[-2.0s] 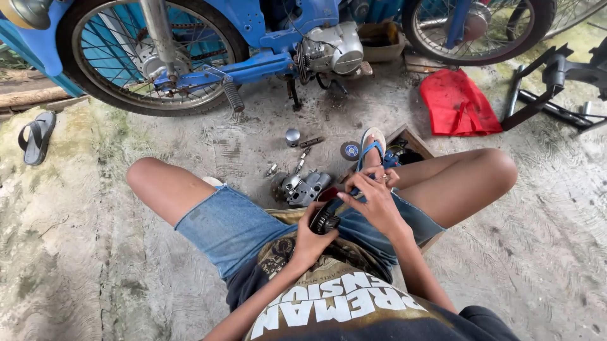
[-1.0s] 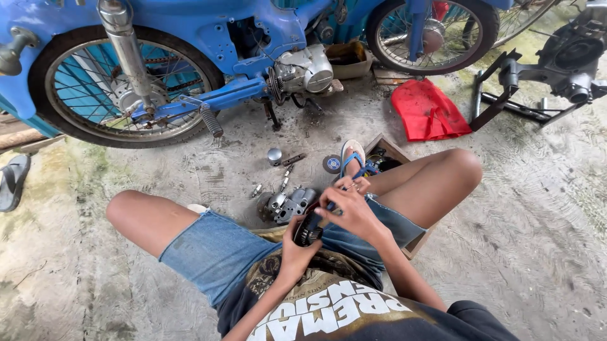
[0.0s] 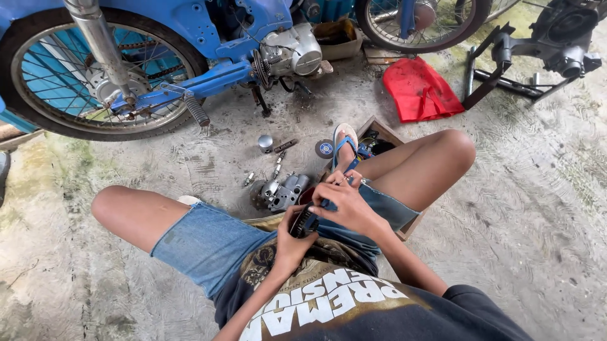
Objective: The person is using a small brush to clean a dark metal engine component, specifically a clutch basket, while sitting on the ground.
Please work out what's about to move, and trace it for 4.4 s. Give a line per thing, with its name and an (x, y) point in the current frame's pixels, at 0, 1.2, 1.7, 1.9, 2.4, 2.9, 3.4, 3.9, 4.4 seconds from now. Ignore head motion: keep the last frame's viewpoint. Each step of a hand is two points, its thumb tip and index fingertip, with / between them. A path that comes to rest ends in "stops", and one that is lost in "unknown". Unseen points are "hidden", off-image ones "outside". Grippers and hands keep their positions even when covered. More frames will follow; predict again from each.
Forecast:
small blue-handled brush: (329, 200) (332, 187) (328, 192) (328, 194) (344, 183) (326, 198) (330, 191) (334, 186) (319, 204)
left hand: (312, 233)/(309, 207) (311, 233)/(307, 209) (309, 229)/(306, 205) (311, 230)/(307, 208) (310, 231)/(308, 207) (312, 231)/(309, 206) (309, 231)/(306, 209) (307, 230)/(302, 208) (303, 224)/(291, 204)
right hand: (311, 206)/(321, 205) (312, 199)/(324, 196) (313, 197)/(326, 195) (308, 205)/(320, 200) (320, 192)/(331, 193) (305, 214)/(317, 209) (311, 202)/(323, 201) (317, 190)/(325, 188) (302, 202)/(301, 204)

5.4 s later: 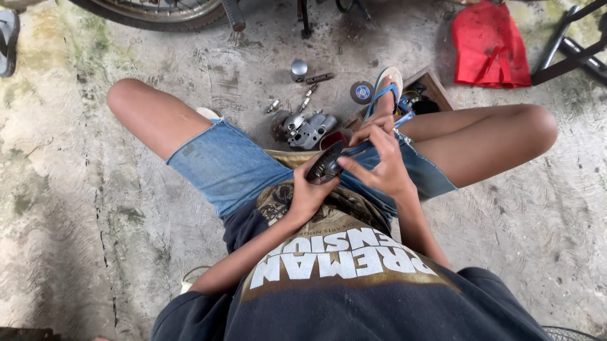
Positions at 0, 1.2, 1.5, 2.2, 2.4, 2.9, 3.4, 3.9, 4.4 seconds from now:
small blue-handled brush: (376, 137) (410, 131) (385, 141) (371, 146) (400, 135) (377, 140) (374, 143) (410, 131) (385, 140)
right hand: (341, 160)/(351, 144) (371, 134)/(389, 135) (349, 149)/(366, 149) (336, 158)/(351, 152) (361, 139)/(380, 135) (337, 154)/(354, 148) (339, 156)/(352, 148) (368, 139)/(388, 135) (346, 153)/(364, 146)

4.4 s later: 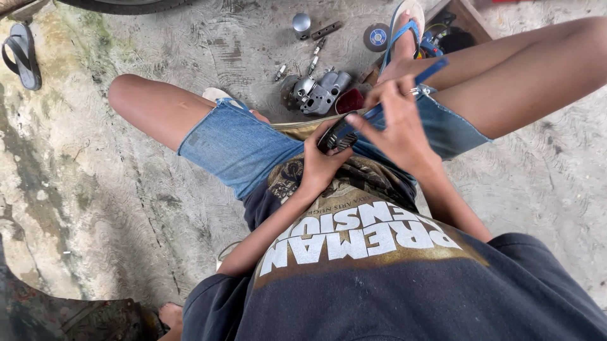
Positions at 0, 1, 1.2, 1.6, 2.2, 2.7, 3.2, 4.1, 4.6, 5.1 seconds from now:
small blue-handled brush: (393, 99) (401, 90) (378, 103) (380, 90) (370, 104) (379, 111) (399, 99) (395, 100) (421, 90) (424, 86)
left hand: (347, 146)/(344, 119) (347, 149)/(344, 122) (347, 145)/(342, 118) (343, 145)/(334, 120) (362, 154)/(339, 114) (352, 145)/(337, 125) (350, 150)/(342, 122) stops
right hand: (349, 121)/(369, 109) (358, 109)/(381, 97) (341, 130)/(357, 115) (391, 88)/(385, 85) (346, 112)/(349, 114) (376, 125)/(365, 93) (349, 125)/(371, 101) (352, 121)/(378, 102) (367, 107)/(401, 91) (375, 100)/(412, 85)

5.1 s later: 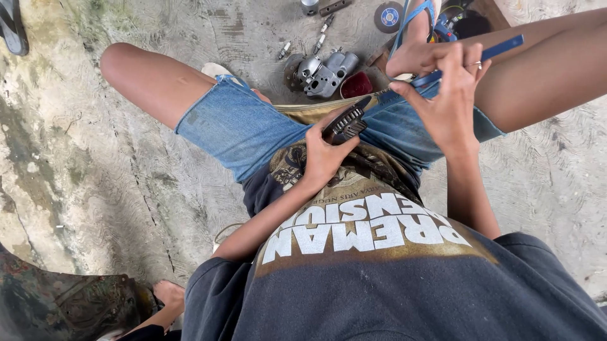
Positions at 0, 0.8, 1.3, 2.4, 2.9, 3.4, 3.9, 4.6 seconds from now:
dark metal clutch basket with gear: (346, 123) (343, 121) (340, 117) (322, 110) (337, 118) (333, 114) (336, 116) (338, 120)
small blue-handled brush: (446, 72) (399, 86) (406, 80) (356, 81) (380, 99) (384, 79) (404, 66) (386, 83)
left hand: (356, 137)/(351, 106) (355, 133)/(349, 109) (353, 129)/(349, 112) (338, 121)/(325, 107) (362, 132)/(328, 89) (348, 128)/(334, 102) (352, 129)/(341, 105) (354, 135)/(343, 104)
right hand: (392, 85)/(432, 70) (365, 92)/(389, 78) (364, 86)/(394, 69) (364, 78)/(351, 81) (343, 93)/(347, 99) (365, 108)/(375, 66) (357, 88)/(380, 70) (340, 117)/(357, 88)

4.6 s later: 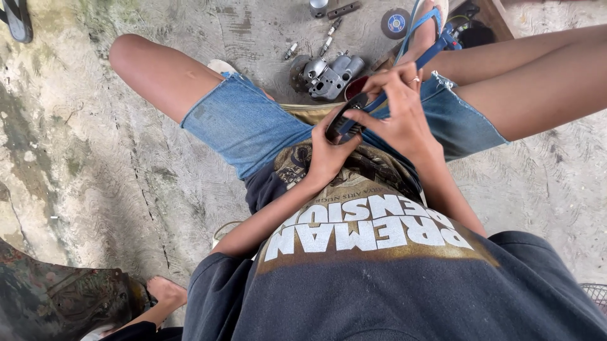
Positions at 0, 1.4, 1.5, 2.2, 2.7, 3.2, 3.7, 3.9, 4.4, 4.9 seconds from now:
dark metal clutch basket with gear: (345, 120) (351, 121) (351, 122) (351, 126) (352, 132) (351, 127) stops
small blue-handled brush: (396, 85) (412, 89) (408, 84) (405, 97) (397, 104) (400, 109) (411, 107) (433, 96) (405, 106) (398, 108)
left hand: (360, 136)/(351, 105) (361, 138)/(357, 105) (364, 139)/(360, 105) (358, 144)/(357, 110) (363, 146)/(367, 107) (360, 144)/(362, 106) stops
right hand: (349, 117)/(368, 89) (368, 110)/(387, 85) (357, 117)/(372, 94) (357, 122)/(381, 94) (352, 129)/(368, 106) (356, 121)/(375, 109) (369, 118)/(394, 105) (386, 104)/(419, 93) (358, 126)/(387, 107) (356, 120)/(383, 106)

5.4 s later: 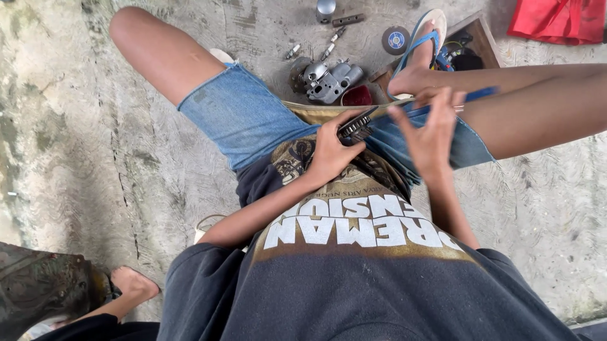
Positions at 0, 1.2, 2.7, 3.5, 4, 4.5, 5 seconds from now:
dark metal clutch basket with gear: (356, 128) (279, 62) (326, 86) (350, 125) stops
small blue-handled brush: (432, 108) (352, 116) (393, 81) (409, 100) (438, 94) (413, 109) (393, 113)
left hand: (360, 139)/(369, 104) (303, 80)/(270, 50) (343, 99)/(326, 77) (355, 138)/(360, 106) stops
right hand: (389, 108)/(418, 98) (342, 136)/(344, 113) (409, 94)/(402, 60) (376, 107)/(389, 106) (397, 91)/(423, 94) (374, 117)/(410, 99) (366, 119)/(390, 104)

